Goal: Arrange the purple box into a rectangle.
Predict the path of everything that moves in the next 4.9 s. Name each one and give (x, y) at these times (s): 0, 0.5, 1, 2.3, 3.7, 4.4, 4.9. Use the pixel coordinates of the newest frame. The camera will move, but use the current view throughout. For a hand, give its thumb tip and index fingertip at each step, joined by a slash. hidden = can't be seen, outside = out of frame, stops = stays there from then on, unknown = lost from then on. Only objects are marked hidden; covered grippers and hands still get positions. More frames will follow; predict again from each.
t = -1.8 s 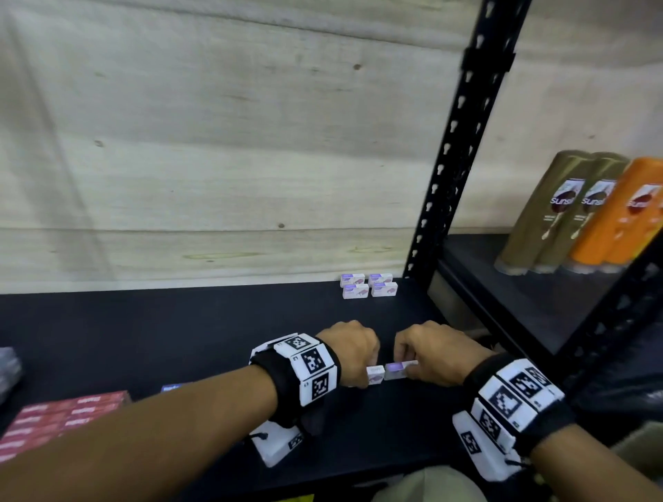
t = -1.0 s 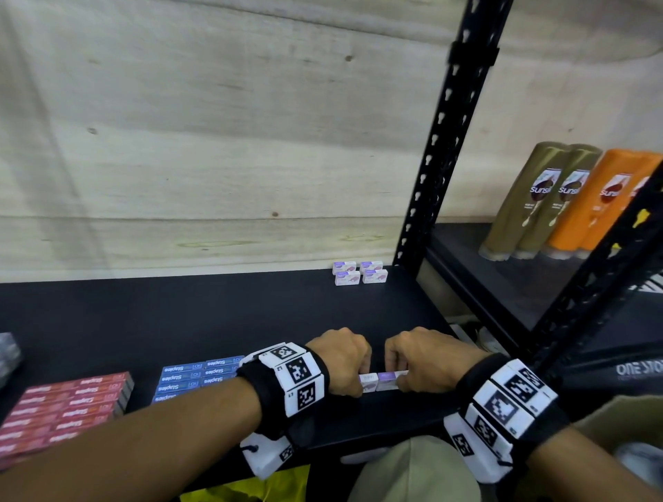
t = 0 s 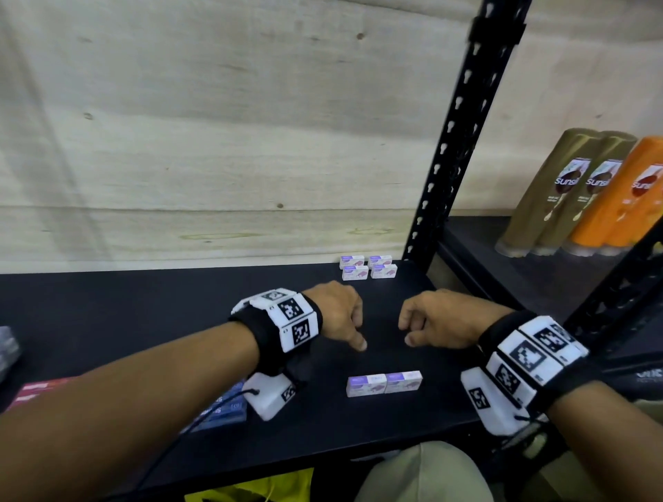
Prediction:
small purple and white box: (355, 273) (360, 268) (360, 270) (348, 371) (378, 370) (377, 372) (366, 373)
small purple and white box: (383, 271) (384, 268) (383, 271) (414, 367) (400, 370) stops
left hand: (366, 344)/(357, 324) (357, 266)/(356, 255) (346, 271)/(355, 265) (336, 372)/(346, 364) (373, 392)/(365, 371) (372, 396)/(367, 373) (374, 364)/(365, 332)
right hand: (403, 339)/(400, 329) (397, 269)/(392, 259) (392, 270)/(386, 268) (419, 367)/(416, 365) (405, 392)/(392, 376) (402, 392)/(394, 376) (403, 361)/(392, 331)

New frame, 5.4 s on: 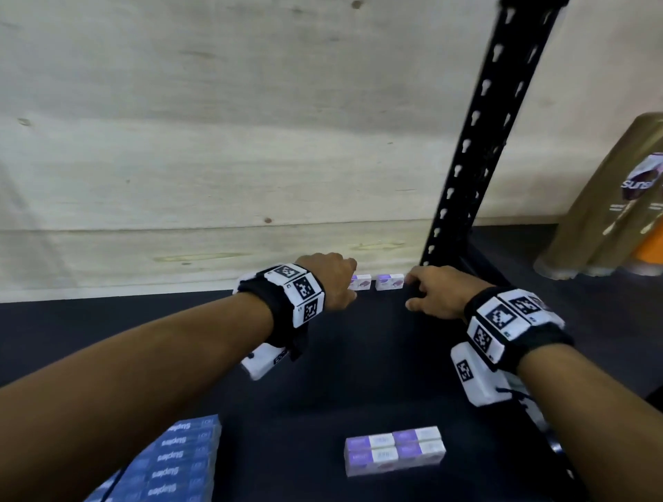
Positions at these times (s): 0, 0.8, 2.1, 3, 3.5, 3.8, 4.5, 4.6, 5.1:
small purple and white box: (373, 463) (373, 463) (373, 463) (373, 463) (373, 463) (373, 463) (379, 458) (379, 461) (328, 463)
small purple and white box: (422, 455) (422, 455) (422, 455) (422, 455) (422, 455) (422, 455) (420, 453) (419, 455) (370, 455)
small purple and white box: (370, 443) (370, 443) (370, 443) (370, 443) (370, 443) (370, 443) (375, 442) (375, 442) (326, 445)
small purple and white box: (416, 436) (416, 436) (416, 436) (416, 436) (416, 436) (416, 436) (417, 435) (417, 436) (369, 435)
small purple and white box: (359, 282) (361, 294) (338, 432) (347, 438) (365, 431) (367, 430) (373, 430) (373, 431) (324, 433)
small purple and white box: (390, 282) (392, 291) (426, 429) (424, 429) (412, 429) (412, 429) (413, 429) (413, 430) (364, 431)
left hand: (357, 292)/(349, 268) (341, 294)/(349, 291) (323, 435)/(332, 422) (331, 428)/(344, 430) (348, 428)/(361, 428) (352, 427)/(367, 423) (364, 476)/(355, 428) (364, 476)/(355, 428) (314, 486)/(308, 434)
right hand: (404, 302)/(405, 281) (405, 298)/(401, 293) (438, 431)/(439, 422) (441, 421)/(429, 429) (428, 423)/(416, 429) (427, 421)/(413, 427) (432, 467)/(411, 416) (429, 463)/(414, 423) (377, 465)/(367, 428)

